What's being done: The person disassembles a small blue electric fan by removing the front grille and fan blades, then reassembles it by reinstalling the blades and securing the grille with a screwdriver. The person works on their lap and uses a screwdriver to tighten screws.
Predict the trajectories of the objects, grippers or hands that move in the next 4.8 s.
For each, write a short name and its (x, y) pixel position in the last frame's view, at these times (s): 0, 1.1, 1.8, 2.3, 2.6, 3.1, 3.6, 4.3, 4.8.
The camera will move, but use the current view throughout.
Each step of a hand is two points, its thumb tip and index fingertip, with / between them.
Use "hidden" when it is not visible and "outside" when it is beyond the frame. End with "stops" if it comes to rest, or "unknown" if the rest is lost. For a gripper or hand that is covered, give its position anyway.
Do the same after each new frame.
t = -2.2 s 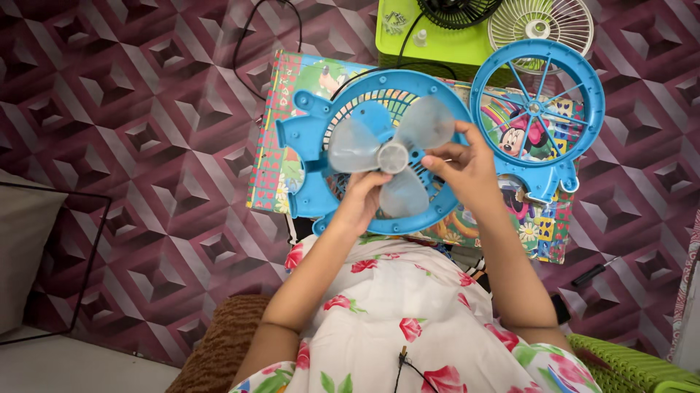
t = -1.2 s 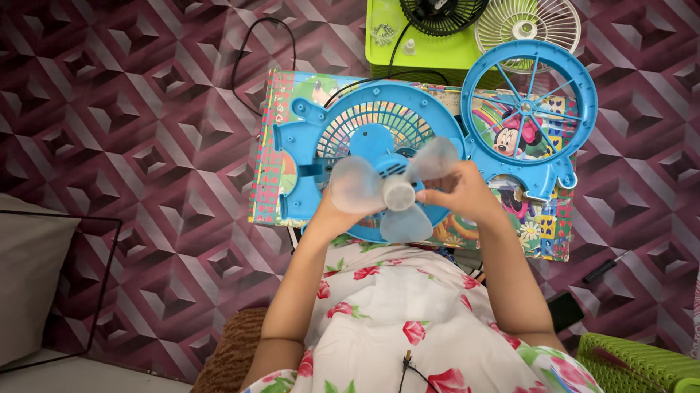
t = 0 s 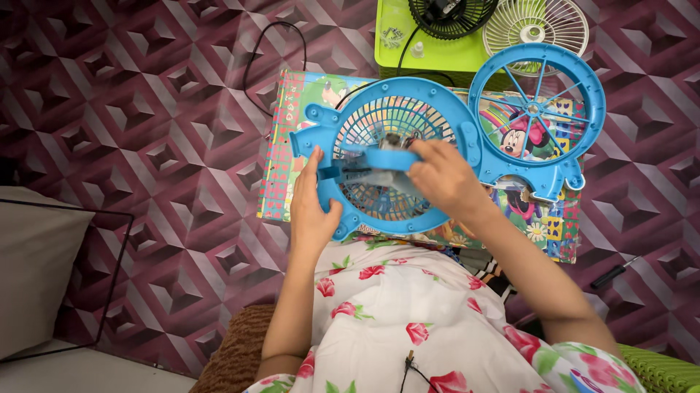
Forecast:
translucent fan blades with motor: (385, 169) (392, 169) (392, 167) (394, 166) (397, 156) (399, 159) (401, 162) (382, 133) (397, 136)
left hand: (331, 199)/(315, 148) (328, 197)/(321, 151) (329, 197)/(321, 152) (342, 189)/(331, 155) (398, 202)/(415, 168) (385, 178)/(400, 152) (352, 178)/(363, 130) (350, 179)/(321, 127) (348, 179)/(322, 124)
right hand: (412, 179)/(416, 169) (417, 190)/(425, 150) (426, 185)/(423, 152) (429, 175)/(418, 154) (425, 170)/(417, 153) (427, 174)/(423, 159) (427, 164)/(428, 140) (415, 141)/(415, 145) (409, 163)/(403, 170)

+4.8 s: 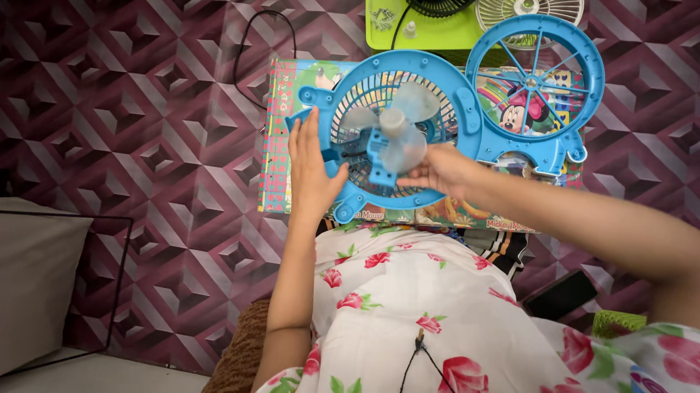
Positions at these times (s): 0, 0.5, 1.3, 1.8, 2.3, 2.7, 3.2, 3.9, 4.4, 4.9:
blue fan housing with rear grille: (398, 129) (395, 127) (397, 124) (395, 123) (396, 123) (395, 123) (394, 127) (398, 147) stops
small screw: hidden hidden hidden hidden hidden hidden hidden (458, 130) (465, 123) outside
left hand: (345, 167)/(315, 111) (342, 165)/(318, 111) (339, 157)/(323, 105) (337, 158)/(322, 108) (337, 158)/(324, 110) (336, 157)/(326, 111) (336, 161)/(334, 114) (419, 160)/(415, 110) (461, 130)/(465, 114) outside
right hand: (406, 149)/(400, 157) (409, 162)/(403, 161) (418, 163)/(424, 155) (407, 155)/(417, 151) (415, 157)/(420, 153) (421, 161)/(421, 154) (447, 146)/(432, 141) (465, 132)/(470, 114) (470, 133)/(479, 111) (504, 94)/(511, 68)

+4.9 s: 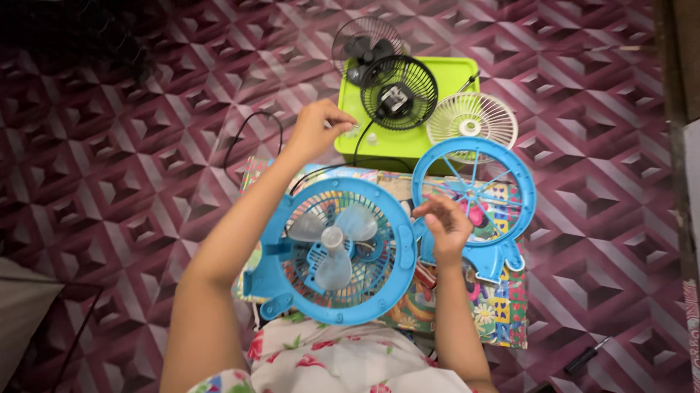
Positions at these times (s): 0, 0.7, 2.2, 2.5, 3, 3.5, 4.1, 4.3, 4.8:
red and white screwdriver: (425, 276) (425, 276) (425, 276) (425, 276) hidden hidden (504, 296) (515, 314) (421, 279)
left hand: (348, 128)/(350, 120) (349, 120)/(358, 119) (314, 271)/(311, 247) (328, 282)/(328, 254) (336, 283)/(333, 250) (303, 273)/(296, 244) (285, 260)/(273, 231) stops
right hand: (427, 215)/(432, 196) (421, 206)/(424, 191) (422, 207)/(422, 197) (409, 254)/(413, 241) (397, 278)/(399, 259) (402, 277)/(405, 264) (492, 296)/(563, 283) (517, 330)/(594, 319) (416, 293)/(449, 280)

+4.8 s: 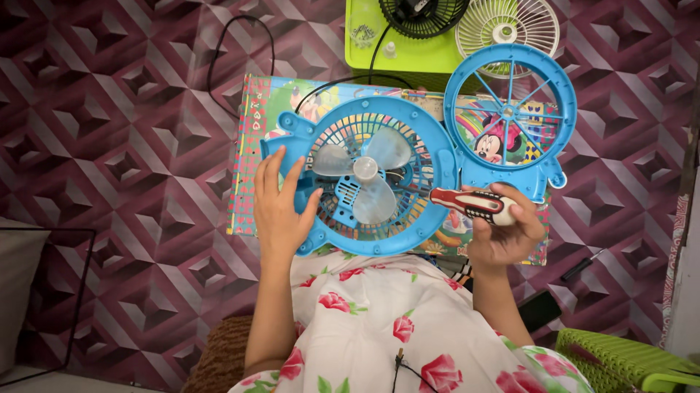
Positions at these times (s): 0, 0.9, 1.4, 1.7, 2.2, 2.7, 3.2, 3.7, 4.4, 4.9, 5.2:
red and white screwdriver: (465, 203) (454, 203) (447, 205) (449, 203) (447, 200) (447, 200) (447, 198) (433, 193) (444, 184) (433, 189) (435, 185)
right hand: (476, 222)/(515, 206) (460, 218)/(493, 204) (445, 220)/(474, 207) (449, 218)/(482, 206) (445, 214)/(478, 203) (443, 215)/(477, 203) (443, 214)/(478, 199) (430, 204)/(452, 191) (434, 194)/(470, 177) (422, 200)/(449, 185) (424, 195)/(453, 180)

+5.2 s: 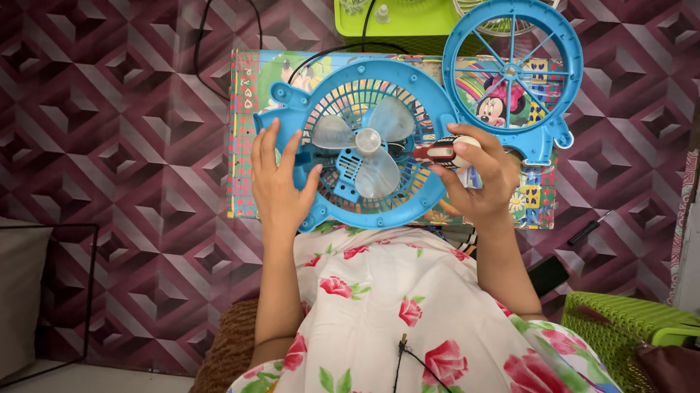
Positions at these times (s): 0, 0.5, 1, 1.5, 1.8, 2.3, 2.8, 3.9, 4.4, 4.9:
blue fan housing with rear grille: (370, 144) (372, 141) (373, 140) (373, 138) (373, 138) (373, 138) (372, 137) (379, 139) (380, 134) (376, 133)
translucent fan blades with motor: (367, 141) (367, 141) (367, 141) (367, 141) (367, 141) (367, 141) (367, 141) (371, 141) (353, 133) (351, 128)
red and white screwdriver: (440, 152) (437, 153) (448, 144) (456, 135) (441, 136) (446, 132) (437, 135) (460, 164) stops
left hand: (318, 167)/(299, 134) (318, 166)/(300, 132) (317, 164)/(299, 129) (318, 163)/(300, 130) (318, 163)/(300, 130) (317, 164)/(299, 130) (307, 168)/(299, 133) (382, 173)/(375, 104) (377, 161)/(351, 102) (361, 169)/(358, 97)
right hand: (429, 163)/(459, 144) (427, 163)/(448, 140) (444, 156)/(472, 125) (452, 148)/(489, 120) (430, 150)/(461, 127) (437, 144)/(464, 129) (430, 147)/(460, 127) (456, 175)/(492, 160) (461, 175)/(500, 160) (462, 178)/(501, 162)

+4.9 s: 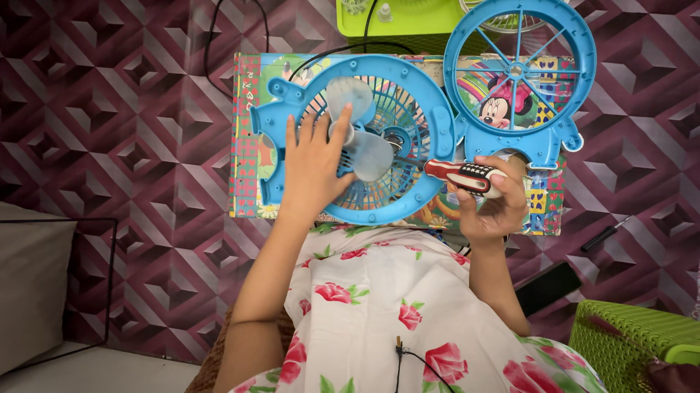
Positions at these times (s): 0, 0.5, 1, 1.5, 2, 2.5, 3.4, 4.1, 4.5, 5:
blue fan housing with rear grille: (366, 140) (366, 136) (366, 136) (366, 136) (369, 142) (363, 146) (357, 152) (359, 150) stops
translucent fan blades with motor: (343, 133) (342, 131) (344, 126) (341, 128) (348, 135) (351, 134) (352, 137) (356, 133) stops
red and white screwdriver: (458, 176) (458, 173) (463, 174) (463, 142) (461, 156) (445, 178) (442, 177) (413, 162) (416, 149) (379, 160)
left hand: (355, 175)/(348, 103) (362, 194)/(392, 126) (382, 207)/(391, 140) (277, 195)/(200, 179) (298, 191)/(241, 176) (279, 166)/(248, 116) (255, 156)/(247, 103) (257, 161)/(246, 104) (258, 160)/(251, 104) (258, 159)/(253, 103)
right hand: (455, 190)/(496, 175) (455, 187)/(497, 172) (462, 188)/(504, 173) (461, 155)/(508, 133) (461, 173)/(508, 151) (445, 193)/(481, 177) (444, 195)/(484, 175) (400, 167)/(433, 146) (407, 153)/(436, 126) (399, 176)/(377, 148)

